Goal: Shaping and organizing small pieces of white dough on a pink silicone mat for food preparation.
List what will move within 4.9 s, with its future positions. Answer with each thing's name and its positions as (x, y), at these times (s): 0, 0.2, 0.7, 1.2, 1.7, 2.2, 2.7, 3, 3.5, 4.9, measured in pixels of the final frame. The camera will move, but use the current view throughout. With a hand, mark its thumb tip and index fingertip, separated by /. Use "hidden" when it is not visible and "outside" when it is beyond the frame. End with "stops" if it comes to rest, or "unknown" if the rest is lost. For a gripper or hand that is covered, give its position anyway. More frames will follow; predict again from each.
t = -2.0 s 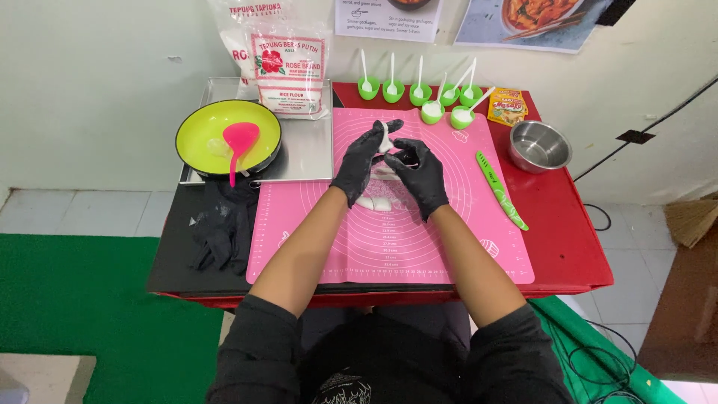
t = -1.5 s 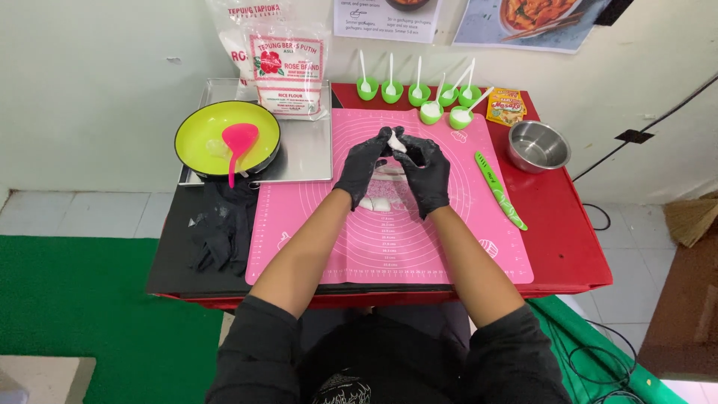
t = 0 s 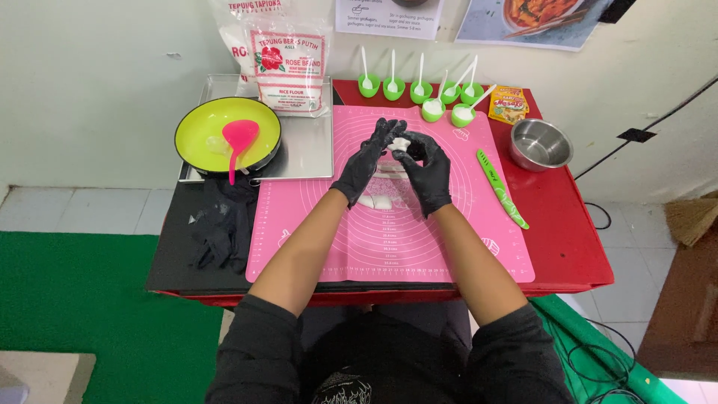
left hand: (375, 134)/(389, 124) (392, 145)/(394, 131) (409, 147)/(401, 139) (406, 142)/(396, 138) (407, 140)/(398, 140) (396, 136)/(397, 142) (398, 139)/(398, 143) (396, 144)/(395, 142) (404, 156)/(404, 148) (384, 149)/(386, 146)
right hand: (393, 152)/(406, 134) (403, 144)/(409, 131) (411, 143)/(413, 132) (399, 149)/(404, 131) (393, 150)/(402, 129) (402, 142)/(406, 128) (409, 141)/(411, 124) (413, 140)/(413, 124) (407, 142)/(408, 126) (466, 128)/(450, 158)

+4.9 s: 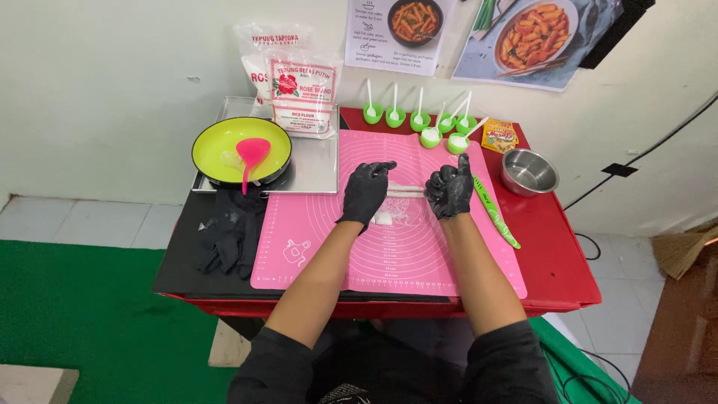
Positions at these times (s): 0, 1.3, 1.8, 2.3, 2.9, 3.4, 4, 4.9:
small lump of white dough: hidden (388, 167) (389, 167) (398, 168) (395, 172) (400, 176) (409, 172) (412, 172)
left hand: (389, 170)/(389, 168) (400, 167)/(395, 170) (395, 165)/(392, 158) (392, 177)/(396, 163) (403, 178)/(397, 163) (406, 185)/(398, 167) (407, 180)/(406, 164) (410, 176)/(404, 148)
right hand: (463, 156)/(449, 182) (397, 174)/(395, 161) (390, 177)/(398, 157) (398, 170)/(399, 164) (403, 171)/(402, 167) (407, 172)/(405, 167) (409, 169)/(405, 164) (417, 162)/(400, 163)

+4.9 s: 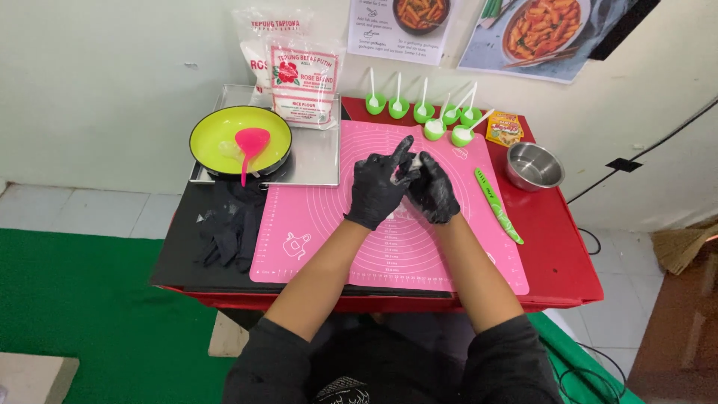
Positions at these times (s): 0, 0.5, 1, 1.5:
small lump of white dough: (415, 164) (455, 155) (466, 169) hidden
left hand: (414, 168)/(408, 139) (366, 143)/(369, 136) (359, 146)/(360, 132) (352, 148)/(357, 126)
right hand: (420, 153)/(403, 154) (463, 140)/(450, 146) (475, 144)/(457, 162) (495, 153)/(468, 151)

